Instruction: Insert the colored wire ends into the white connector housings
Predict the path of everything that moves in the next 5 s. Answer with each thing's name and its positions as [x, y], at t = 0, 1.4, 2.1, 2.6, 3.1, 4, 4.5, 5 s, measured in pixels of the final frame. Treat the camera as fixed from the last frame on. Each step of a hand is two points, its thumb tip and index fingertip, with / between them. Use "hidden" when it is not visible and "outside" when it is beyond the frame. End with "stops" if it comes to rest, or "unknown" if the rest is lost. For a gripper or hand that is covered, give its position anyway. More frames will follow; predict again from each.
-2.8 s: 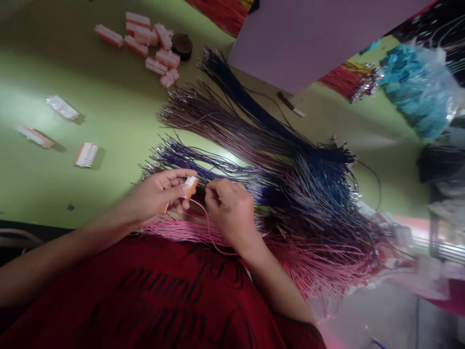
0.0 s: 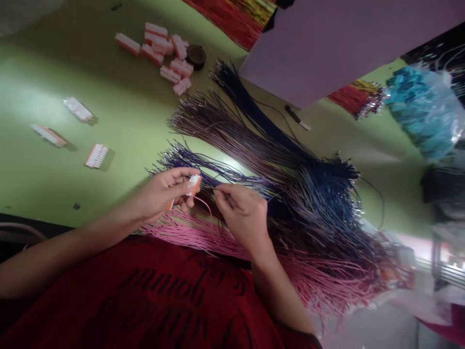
gray-brown wire: [212, 189] [202, 188] hidden hidden hidden hidden hidden hidden
dark blue wire: hidden hidden hidden [268, 133] [302, 125] [281, 135] [208, 191] [206, 188]
right hand: [218, 190]/[210, 196] [201, 188]/[198, 193] [258, 138]/[250, 137] [267, 135]/[259, 132] [296, 124]/[289, 115] [282, 134]/[276, 132] [212, 193]/[205, 195] [211, 189]/[203, 197]

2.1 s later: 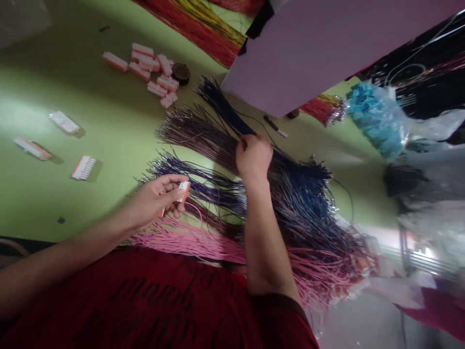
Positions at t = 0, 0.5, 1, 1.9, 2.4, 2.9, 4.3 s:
dark blue wire: hidden [251, 141] [279, 134] [261, 143] [197, 196] [195, 194] [193, 194]
right hand: [242, 145]/[235, 145] [250, 143]/[243, 140] [273, 133]/[267, 125] [262, 142]/[256, 141] [201, 199]/[194, 201] [199, 195]/[193, 203] [193, 196]/[191, 203]

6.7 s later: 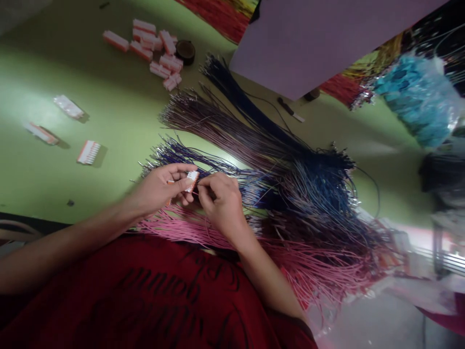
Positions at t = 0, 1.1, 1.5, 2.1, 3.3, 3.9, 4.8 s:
white and orange connector housing: hidden [168, 189] [167, 190] [169, 183] [182, 198] [181, 197] [183, 204]
pink wire: hidden hidden hidden hidden [127, 325] [206, 220] [193, 216]
left hand: [202, 182]/[197, 171] [177, 163]/[181, 162] [183, 176]/[178, 165] [165, 192]/[168, 168] [182, 202]/[187, 185] [188, 205]/[187, 186] [189, 211]/[183, 193]

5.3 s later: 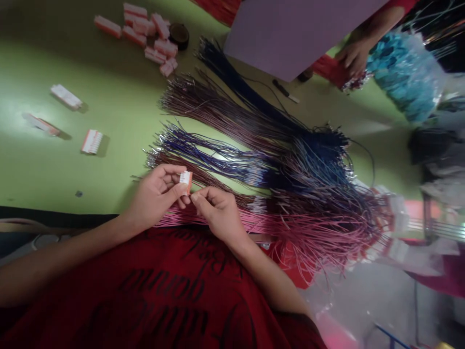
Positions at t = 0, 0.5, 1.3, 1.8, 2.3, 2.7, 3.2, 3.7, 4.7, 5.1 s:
white and orange connector housing: [185, 181] [187, 183] [187, 189] [189, 178] [190, 180] [191, 183] [192, 188] [193, 188] [197, 177] [195, 173]
pink wire: [196, 201] [215, 232] [212, 230] [215, 227] [213, 225] [215, 227] [216, 232] [216, 232] [221, 227] [221, 224]
brown wire: hidden [216, 174] [229, 192] [208, 179] [203, 179] [201, 177] [201, 183] [202, 184] hidden hidden
left hand: [193, 186]/[182, 173] [195, 186]/[186, 176] [193, 190]/[188, 168] [198, 179]/[191, 169] [198, 181]/[194, 171] [199, 186]/[197, 175] [198, 191]/[197, 178] [199, 192]/[196, 180] [210, 179]/[201, 170] [207, 174]/[198, 167]
right hand: [193, 193]/[194, 205] [220, 174]/[214, 180] [234, 195]/[233, 202] [211, 181]/[211, 186] [206, 178]/[204, 186] [202, 177]/[202, 186] [200, 180]/[202, 188] [201, 183]/[202, 191] [205, 180]/[203, 187] [215, 174]/[208, 179]

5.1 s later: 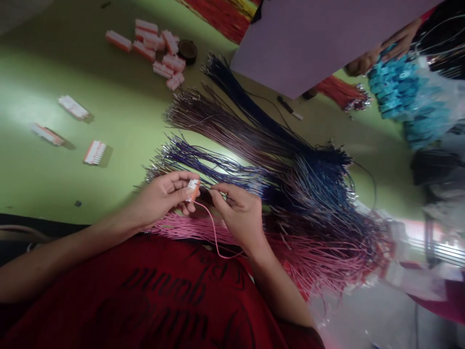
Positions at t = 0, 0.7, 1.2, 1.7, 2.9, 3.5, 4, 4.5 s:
pink wire: [217, 243] [215, 243] [214, 242] [215, 245] [216, 226] [215, 229] [214, 232] [214, 235]
gray-brown wire: hidden hidden hidden hidden [271, 158] [224, 182] [208, 184] [206, 181]
left hand: [205, 191]/[197, 181] [202, 191]/[198, 181] [200, 193]/[200, 181] [204, 196]/[200, 183] [203, 180]/[196, 170] [203, 180]/[197, 169] [201, 182]/[198, 171] [199, 181]/[197, 171]
right hand: [214, 189]/[207, 194] [216, 190]/[207, 194] [211, 188]/[204, 198] [205, 188]/[200, 196] [274, 163]/[271, 165] [228, 181]/[223, 184] [212, 186]/[203, 188] [213, 181]/[205, 190]

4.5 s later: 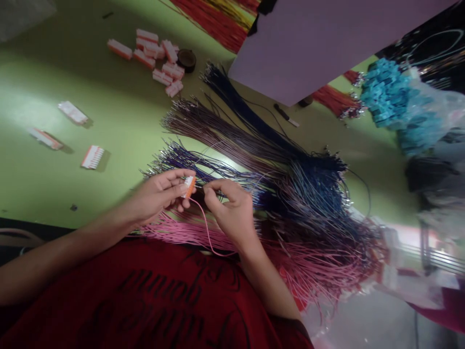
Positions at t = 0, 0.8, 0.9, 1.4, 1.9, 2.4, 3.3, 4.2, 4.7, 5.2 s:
dark blue wire: hidden hidden hidden hidden [249, 128] [245, 121] [262, 132] [203, 180] [210, 188] [203, 186]
right hand: [209, 187]/[202, 195] [203, 187]/[196, 196] [201, 187]/[196, 195] [243, 141]/[236, 148] [248, 133]/[244, 133] [243, 123]/[238, 124] [261, 138]/[254, 134] [212, 176]/[205, 177] [211, 189]/[203, 195] [208, 190]/[202, 197]

